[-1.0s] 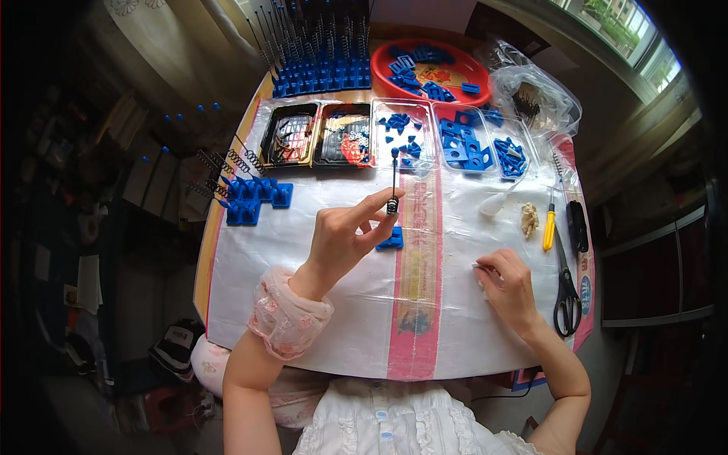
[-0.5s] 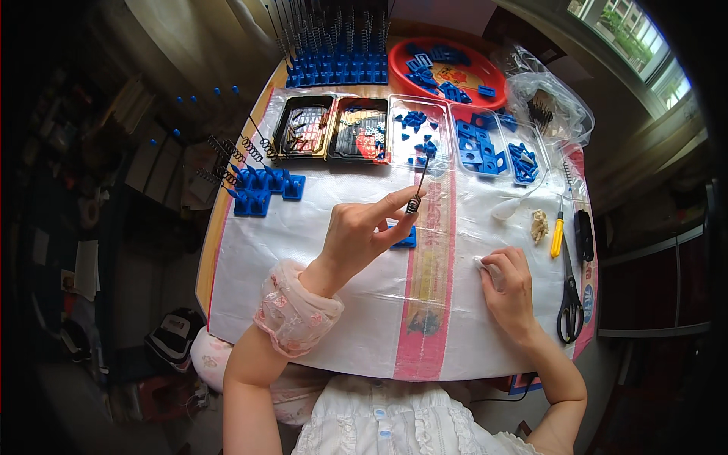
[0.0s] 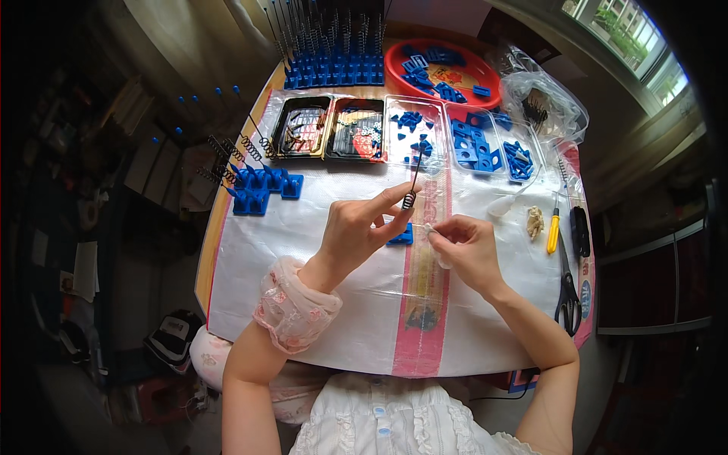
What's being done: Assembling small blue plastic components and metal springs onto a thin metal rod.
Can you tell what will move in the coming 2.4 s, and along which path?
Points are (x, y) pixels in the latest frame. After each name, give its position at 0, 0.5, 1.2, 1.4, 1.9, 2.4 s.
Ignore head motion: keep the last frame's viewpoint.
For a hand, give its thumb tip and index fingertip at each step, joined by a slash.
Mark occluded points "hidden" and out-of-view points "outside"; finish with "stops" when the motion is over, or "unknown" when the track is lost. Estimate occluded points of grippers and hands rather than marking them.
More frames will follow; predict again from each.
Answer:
right hand: (432, 236)/(432, 233) (415, 231)/(414, 231) (411, 231)/(409, 234) (411, 230)/(409, 233) (411, 234)/(410, 236) (414, 237)/(412, 238)

